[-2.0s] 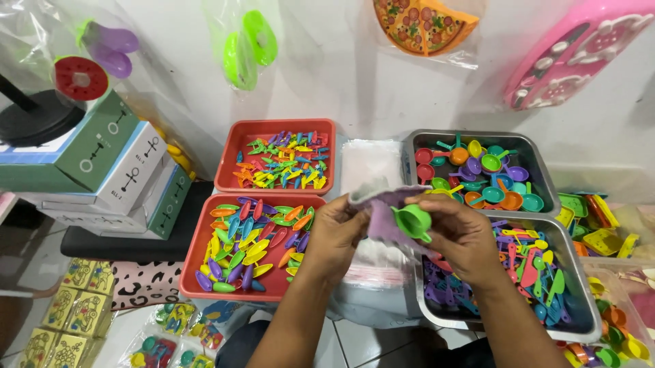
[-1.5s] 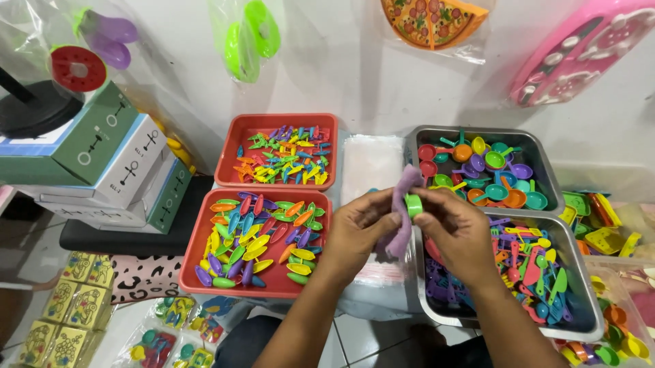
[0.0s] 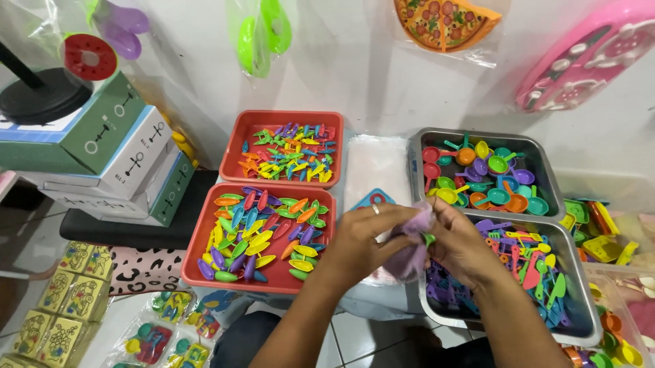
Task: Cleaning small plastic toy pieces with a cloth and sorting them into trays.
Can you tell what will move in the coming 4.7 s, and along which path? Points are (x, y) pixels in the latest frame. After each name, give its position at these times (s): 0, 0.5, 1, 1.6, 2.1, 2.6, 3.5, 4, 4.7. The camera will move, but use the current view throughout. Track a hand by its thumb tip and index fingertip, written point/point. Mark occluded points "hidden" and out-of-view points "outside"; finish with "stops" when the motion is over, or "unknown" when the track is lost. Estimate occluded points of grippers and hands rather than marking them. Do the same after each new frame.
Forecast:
purple cleaning cloth: (409, 241) (400, 229) (400, 231) (392, 220) (326, 170) (327, 188) (344, 187) (345, 186) (379, 194)
green toy pot: (428, 240) (421, 210) (415, 207) (394, 208) (407, 202) (375, 199) stops
red toy frying pan: (431, 171) (431, 171) (431, 171) (431, 171) (431, 171) (431, 171) (431, 171) (431, 171) (444, 182)
left hand: (413, 236)/(417, 218) (395, 211)/(403, 197) (378, 196)/(392, 197) (382, 192)/(388, 191) (296, 157)/(299, 147) (323, 171)/(318, 164) (329, 172)/(340, 175) (331, 173)/(342, 178) (366, 185)/(382, 195)
right hand: (424, 213)/(419, 208) (425, 216)/(428, 185) (407, 224)/(428, 182) (391, 220)/(403, 195) (399, 217)/(406, 190) (428, 187)/(433, 160) (480, 195)/(469, 182) (450, 176)/(456, 171) (449, 176)/(448, 169)

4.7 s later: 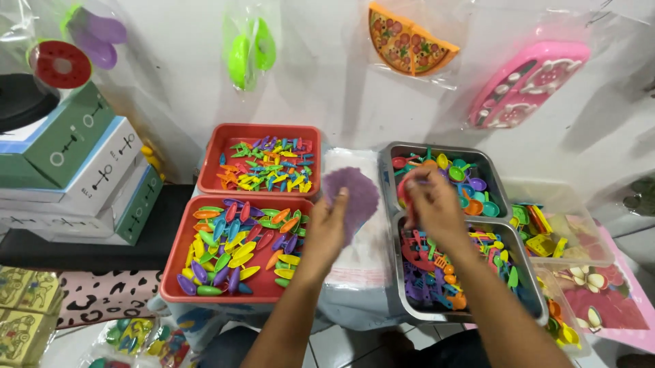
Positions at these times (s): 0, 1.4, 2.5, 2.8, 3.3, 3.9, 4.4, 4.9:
purple cleaning cloth: (353, 199) (384, 225) (371, 220) (376, 234) (376, 229) (373, 211) (380, 227) (386, 227)
red toy frying pan: (406, 189) hidden (381, 219) (377, 214) (372, 204) (366, 193) (393, 209) (441, 196)
left hand: (342, 191)/(355, 201) (371, 225)/(374, 225) (358, 222)/(363, 205) (362, 231)/(367, 217) (360, 217)/(367, 219) (363, 208)/(370, 214) (382, 221)/(375, 225) (384, 230)/(375, 236)
right hand: (411, 183)/(409, 177) (398, 228)/(389, 227) (390, 233)/(383, 227) (391, 233)/(388, 226) (386, 227)/(381, 225) (388, 222)/(382, 223) (395, 219)/(392, 203) (447, 190)/(442, 185)

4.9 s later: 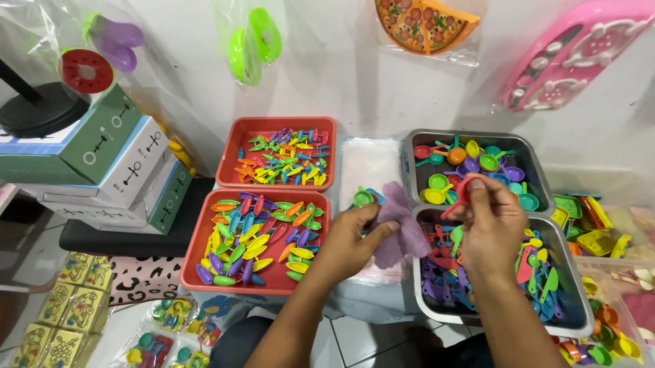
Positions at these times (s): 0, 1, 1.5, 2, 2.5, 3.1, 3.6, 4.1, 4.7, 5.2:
purple cleaning cloth: (398, 227) (308, 187) (311, 183) (323, 187) (330, 191) (342, 193) (377, 229) (384, 233) (399, 246) (400, 244)
red toy frying pan: (464, 192) (396, 200) (373, 182) stops
purple toy utensil set: hidden hidden hidden hidden hidden (482, 229) (405, 212) (401, 228) (419, 234) hidden
left hand: (396, 230)/(386, 236) (279, 171)/(300, 167) (294, 178)/(303, 170) (306, 176)/(318, 170) (313, 178)/(326, 175) (326, 180)/(339, 187) (390, 215)/(385, 232) (375, 204)/(386, 224) (400, 238)/(400, 221) (399, 237)/(401, 227)
right hand: (472, 184)/(466, 178) (399, 193)/(400, 191) (438, 194)/(436, 181) (516, 241)/(508, 228) (486, 255)/(485, 237) (503, 231)/(501, 220) (417, 215)/(413, 190) (411, 215)/(411, 197) (412, 215)/(411, 196) (408, 219)/(409, 211)

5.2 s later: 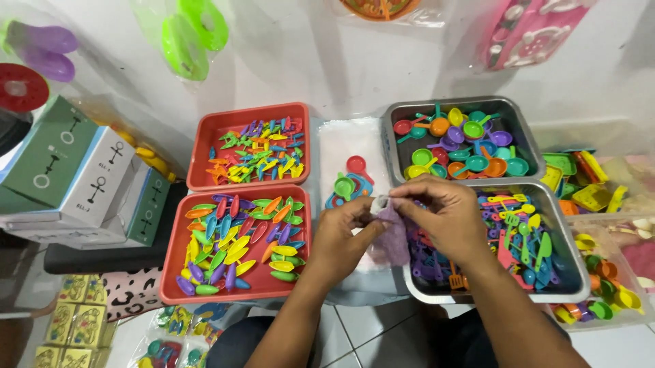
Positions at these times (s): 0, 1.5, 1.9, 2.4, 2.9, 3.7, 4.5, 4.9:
purple cleaning cloth: (388, 231) (375, 212) (368, 217) (366, 208) (378, 212) (367, 209) (356, 200) (382, 209)
purple toy utensil set: hidden (389, 197) (384, 205) (389, 193) (395, 182) (387, 178) (406, 182) (393, 176)
left hand: (386, 223)/(387, 212) (368, 200)/(376, 194) (365, 209)/(370, 196) (358, 192)/(364, 193) (373, 197)/(376, 191) (365, 196)/(367, 190) (343, 189)/(353, 180) (367, 196)/(379, 194)
right hand: (394, 204)/(394, 195) (402, 192)/(408, 184) (392, 199)/(392, 195) (402, 204)/(400, 200) (386, 205)/(395, 198) (383, 206)/(386, 191) (422, 180)/(426, 169) (401, 189)/(410, 177)

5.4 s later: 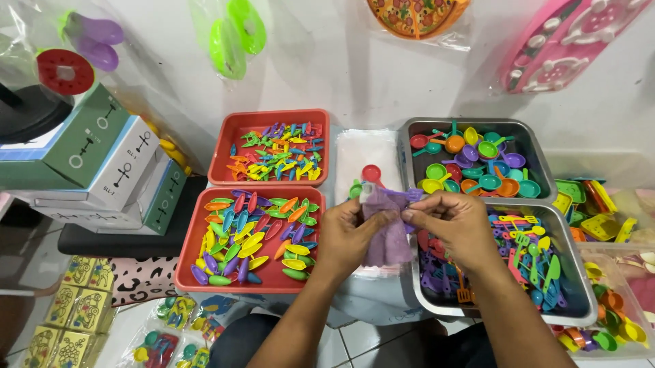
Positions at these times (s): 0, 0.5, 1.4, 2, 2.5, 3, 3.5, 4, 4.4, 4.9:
purple cleaning cloth: (386, 227) (388, 228) (326, 188) (387, 212) (390, 218) (395, 229) (422, 229) (452, 196) (456, 199) (401, 212)
purple toy utensil set: (407, 202) (409, 208) (390, 232) hidden hidden hidden (376, 218) stops
small blue toy piece: hidden hidden hidden hidden hidden hidden hidden hidden (289, 135) (380, 196)
left hand: (396, 218)/(387, 213) (387, 219)/(391, 215) (296, 165)/(322, 160) (389, 214)/(378, 196) (378, 215)/(385, 218) (375, 205)/(383, 202) (364, 200)/(354, 183) (296, 153)/(298, 140) (303, 144)/(298, 134) (393, 214)/(389, 192)
right hand: (408, 216)/(412, 208) (412, 214)/(415, 205) (402, 228)/(401, 221) (403, 216)/(404, 206) (406, 220)/(406, 209) (420, 227)/(422, 170) (435, 218)/(421, 208) (473, 184)/(465, 179) (474, 185)/(466, 177) (459, 196)/(406, 201)

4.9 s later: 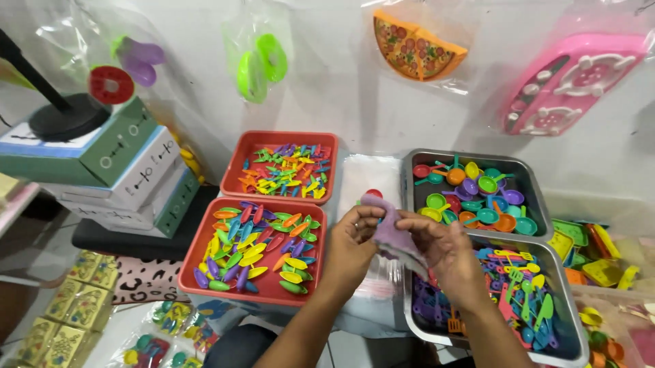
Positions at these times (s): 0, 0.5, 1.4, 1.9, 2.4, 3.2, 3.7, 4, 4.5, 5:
purple cleaning cloth: (394, 235) (405, 234) (400, 243) (403, 223) (400, 242) (407, 242) (412, 221) (435, 215) (434, 216) (431, 219)
small blue toy piece: (377, 219) (394, 224) (399, 228) (381, 210) (405, 221) (387, 217) (375, 214) (370, 220) hidden hidden
left hand: (387, 237)/(385, 216) (384, 238)/(386, 214) (389, 240)/(389, 231) (374, 224)/(371, 214) (368, 244)/(382, 213) (387, 242)/(389, 231) (364, 223)/(364, 216) (361, 221)/(360, 215) (265, 218)/(252, 207) (273, 233)/(271, 217)
right hand: (449, 224)/(400, 226) (412, 235)/(410, 217) (412, 229)/(405, 230) (419, 227)/(416, 231) (411, 241)/(412, 222) (423, 245)/(419, 228) (443, 210)/(430, 207) (480, 202)/(447, 189) (453, 203)/(446, 196) (447, 204)/(443, 202)

